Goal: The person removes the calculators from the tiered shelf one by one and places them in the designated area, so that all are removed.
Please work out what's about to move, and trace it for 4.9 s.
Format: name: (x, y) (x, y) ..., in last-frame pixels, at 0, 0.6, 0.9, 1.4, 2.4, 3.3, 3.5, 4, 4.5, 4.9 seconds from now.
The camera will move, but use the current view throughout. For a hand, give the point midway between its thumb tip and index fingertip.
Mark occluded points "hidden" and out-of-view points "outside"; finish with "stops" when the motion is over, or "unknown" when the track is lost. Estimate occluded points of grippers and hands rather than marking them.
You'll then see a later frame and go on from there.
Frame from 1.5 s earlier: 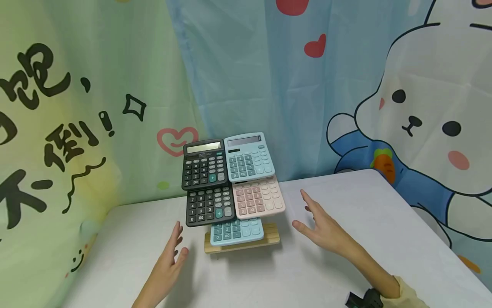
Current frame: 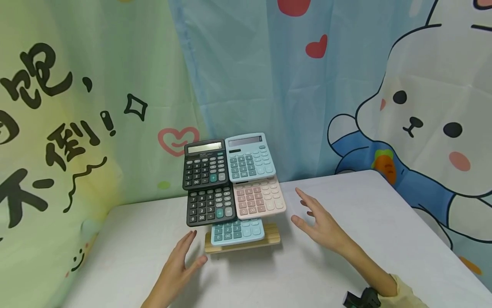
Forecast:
left hand: (208, 239) (210, 241) (212, 241) (214, 240) (215, 237) (221, 236) stops
right hand: (298, 201) (296, 198) (296, 195) (298, 189) (291, 177) (283, 170) (282, 170) (282, 165) (280, 164) (278, 164)

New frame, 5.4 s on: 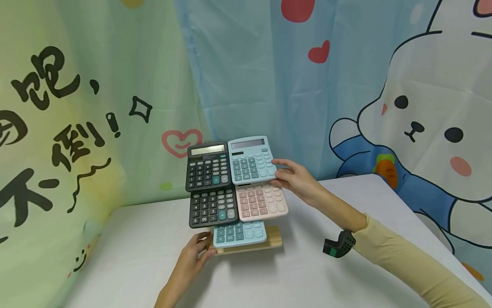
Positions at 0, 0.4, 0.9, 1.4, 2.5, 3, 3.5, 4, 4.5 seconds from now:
light blue calculator: (252, 160) (252, 160) (252, 160) (254, 158) (259, 155) (270, 152) (283, 148) (297, 148) (309, 153)
right hand: (280, 166) (280, 167) (280, 167) (281, 167) (287, 163) (297, 162) (310, 159) (324, 159) (335, 163)

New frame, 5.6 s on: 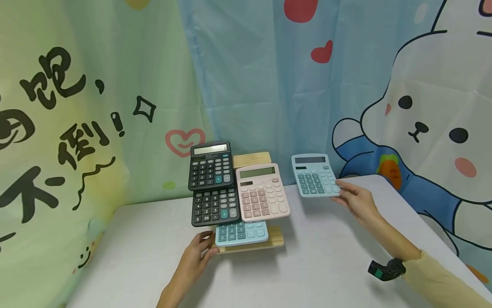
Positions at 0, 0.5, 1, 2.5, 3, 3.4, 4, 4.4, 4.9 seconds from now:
light blue calculator: (315, 175) (313, 190) (312, 195) (311, 198) stops
right hand: (340, 184) (338, 197) (336, 202) (334, 205) (334, 207) (334, 207) (334, 208) (334, 208) (337, 196)

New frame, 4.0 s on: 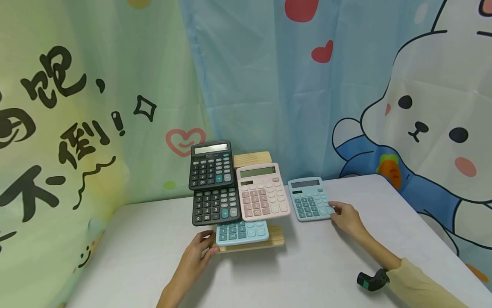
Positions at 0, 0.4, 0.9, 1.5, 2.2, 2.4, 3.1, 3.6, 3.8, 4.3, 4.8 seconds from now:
right hand: (335, 208) (334, 208) (338, 195) (320, 196) (294, 198) (282, 197) (251, 184) (239, 175) stops

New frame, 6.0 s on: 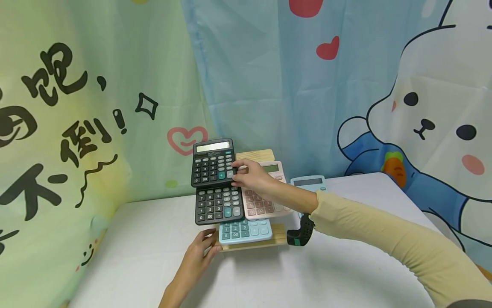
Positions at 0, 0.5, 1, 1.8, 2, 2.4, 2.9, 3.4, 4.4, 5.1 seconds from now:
black calculator: (214, 163) (214, 163) (215, 162) (221, 160) (223, 156) (235, 152) (258, 148) (277, 148) (315, 149) (330, 156)
right hand: (238, 172) (238, 170) (240, 169) (247, 165) (250, 164) (264, 161) (288, 157) (307, 158) (344, 160) (358, 166)

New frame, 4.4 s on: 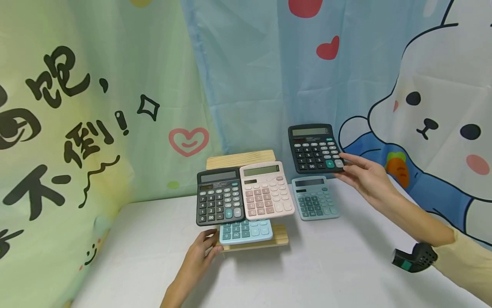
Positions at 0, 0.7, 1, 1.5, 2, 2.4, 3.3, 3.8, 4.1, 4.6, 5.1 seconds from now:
black calculator: (315, 149) (331, 156) (336, 157) (343, 163) (350, 172) (353, 180) (353, 190) stops
right hand: (345, 160) (359, 166) (363, 168) (371, 173) (377, 181) (381, 188) (381, 196) (381, 198) stops

